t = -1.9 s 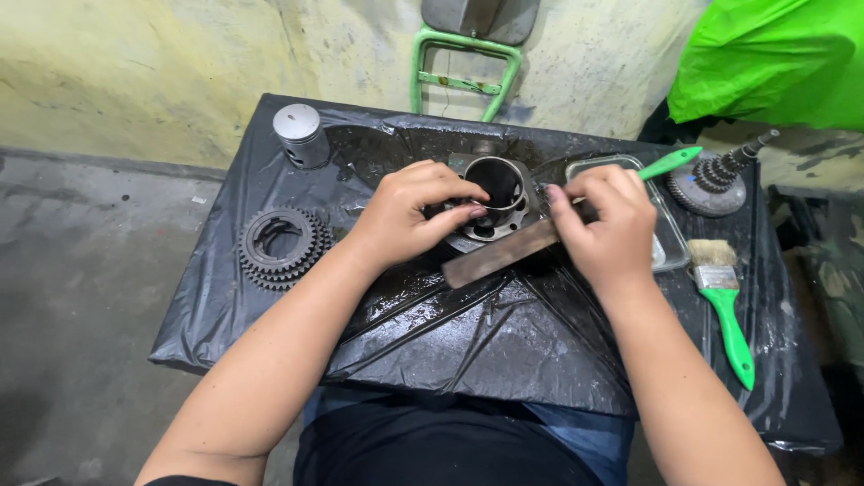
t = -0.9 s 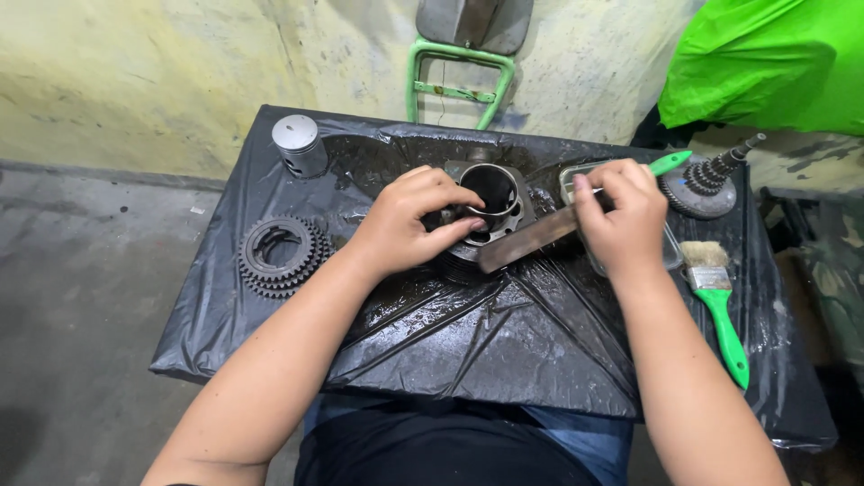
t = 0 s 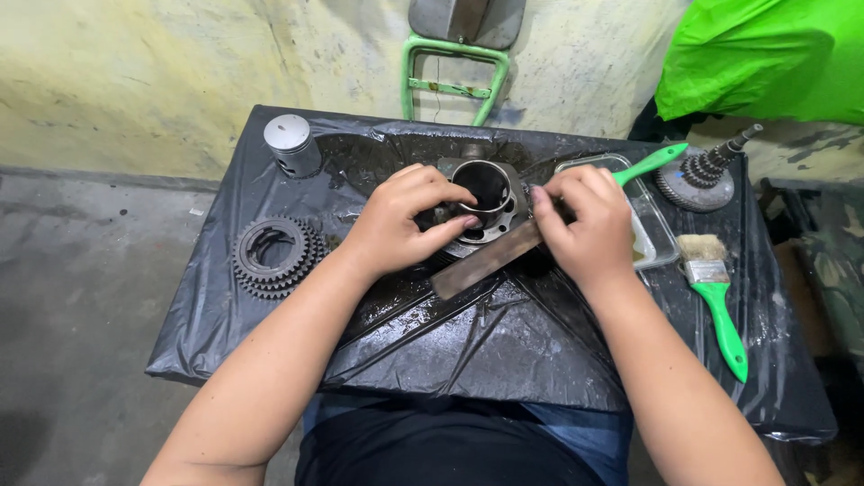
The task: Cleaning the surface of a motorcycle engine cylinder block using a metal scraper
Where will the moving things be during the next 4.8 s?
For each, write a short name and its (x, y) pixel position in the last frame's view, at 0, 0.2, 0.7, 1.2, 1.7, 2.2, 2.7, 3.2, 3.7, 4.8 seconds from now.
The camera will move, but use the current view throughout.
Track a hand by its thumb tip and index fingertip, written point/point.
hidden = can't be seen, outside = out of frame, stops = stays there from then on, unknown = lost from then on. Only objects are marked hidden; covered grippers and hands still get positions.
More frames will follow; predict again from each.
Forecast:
flat rusty metal scraper file: (510, 247) (544, 224) (520, 238) (505, 248) (513, 244) (539, 228) (546, 225) (532, 233) (514, 244) (520, 238)
right hand: (537, 188)/(546, 199) (575, 168)/(581, 181) (549, 179)/(558, 192) (533, 192)/(537, 202) (541, 188)/(548, 198) (576, 173)/(579, 185) (582, 169)/(584, 184) (566, 174)/(571, 187) (544, 184)/(550, 201) (552, 182)/(560, 193)

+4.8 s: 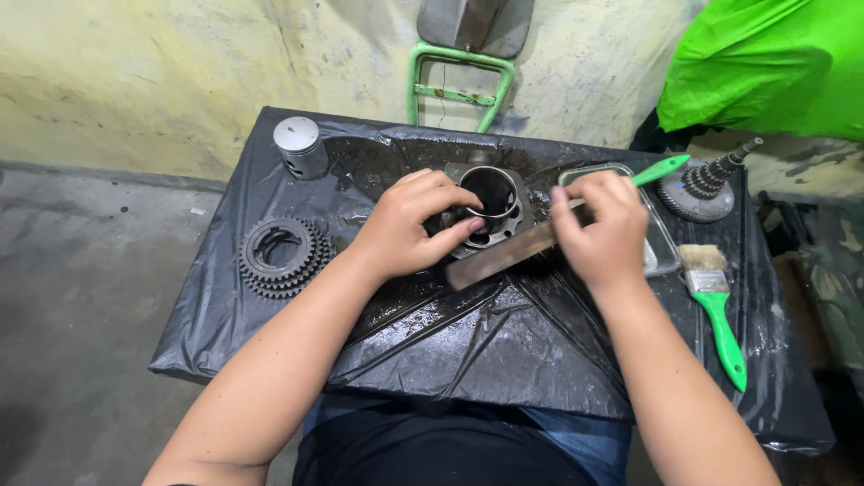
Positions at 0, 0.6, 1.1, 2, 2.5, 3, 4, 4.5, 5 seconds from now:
flat rusty metal scraper file: (524, 244) (523, 245) (545, 236) (599, 211) (574, 167) (549, 165) (538, 185) (563, 147) (521, 177)
right hand: (557, 190)/(565, 201) (559, 191)/(565, 201) (586, 180)/(590, 192) (660, 177)/(615, 204) (597, 191)/(577, 204) (573, 197)/(554, 209) (575, 218)/(553, 223) (578, 199)/(580, 169) (552, 211)/(543, 184)

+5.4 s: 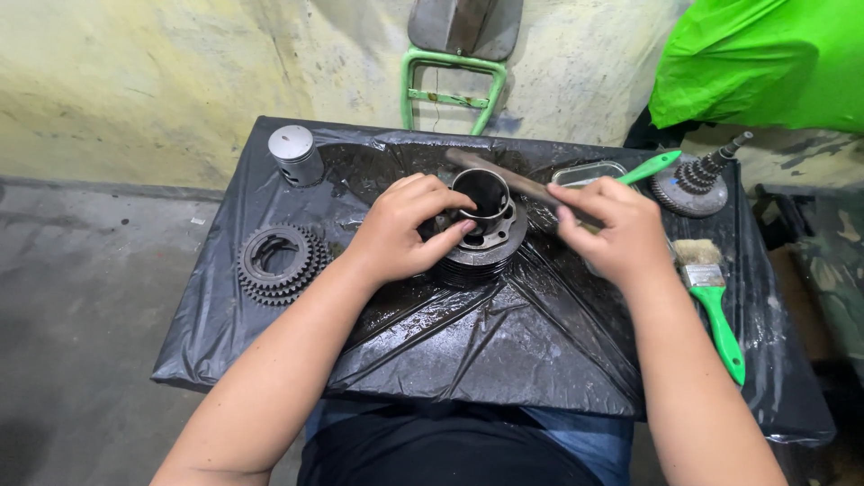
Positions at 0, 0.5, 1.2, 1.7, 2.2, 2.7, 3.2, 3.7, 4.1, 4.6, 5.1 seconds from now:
flat rusty metal scraper file: (521, 185) (515, 185) (528, 176) (531, 180) (516, 186) (533, 172) (520, 185) (527, 178) (521, 182) (535, 168) (527, 173)
left hand: (472, 223)/(475, 206) (471, 224)/(474, 207) (471, 226)/(475, 208) (443, 197)/(457, 170) (423, 181)/(446, 168) (431, 186)/(447, 171) (463, 222)/(456, 174) (468, 222)/(461, 170) (460, 215)/(457, 164) (444, 204)/(453, 152) (469, 221)/(452, 152)
right hand: (558, 211)/(552, 192) (551, 214)/(543, 194) (560, 206)/(556, 184) (565, 206)/(568, 192) (554, 210)/(551, 195) (563, 203)/(559, 182) (557, 213)/(553, 193) (560, 208)/(558, 187) (559, 202)/(555, 189) (568, 198)/(566, 179) (558, 202)/(555, 184)

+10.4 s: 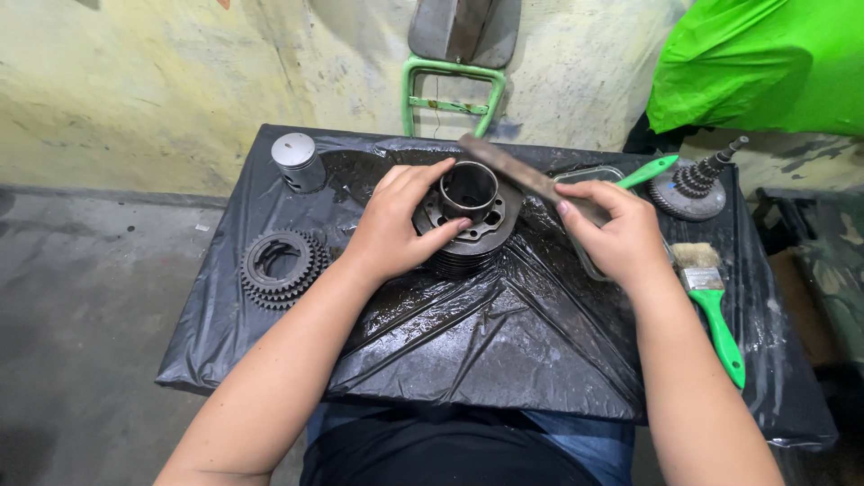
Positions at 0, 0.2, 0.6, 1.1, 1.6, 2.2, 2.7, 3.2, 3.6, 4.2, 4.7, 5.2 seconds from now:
right hand: (562, 208)/(559, 192) (566, 206)/(562, 190) (561, 212)/(554, 196) (577, 201)/(571, 187) (569, 203)/(563, 190) (563, 204)/(558, 190) (574, 205)/(568, 189) (567, 210)/(559, 192) (569, 211)/(561, 191) (570, 210)/(562, 189) (566, 214)/(559, 190) (564, 218)/(556, 197)

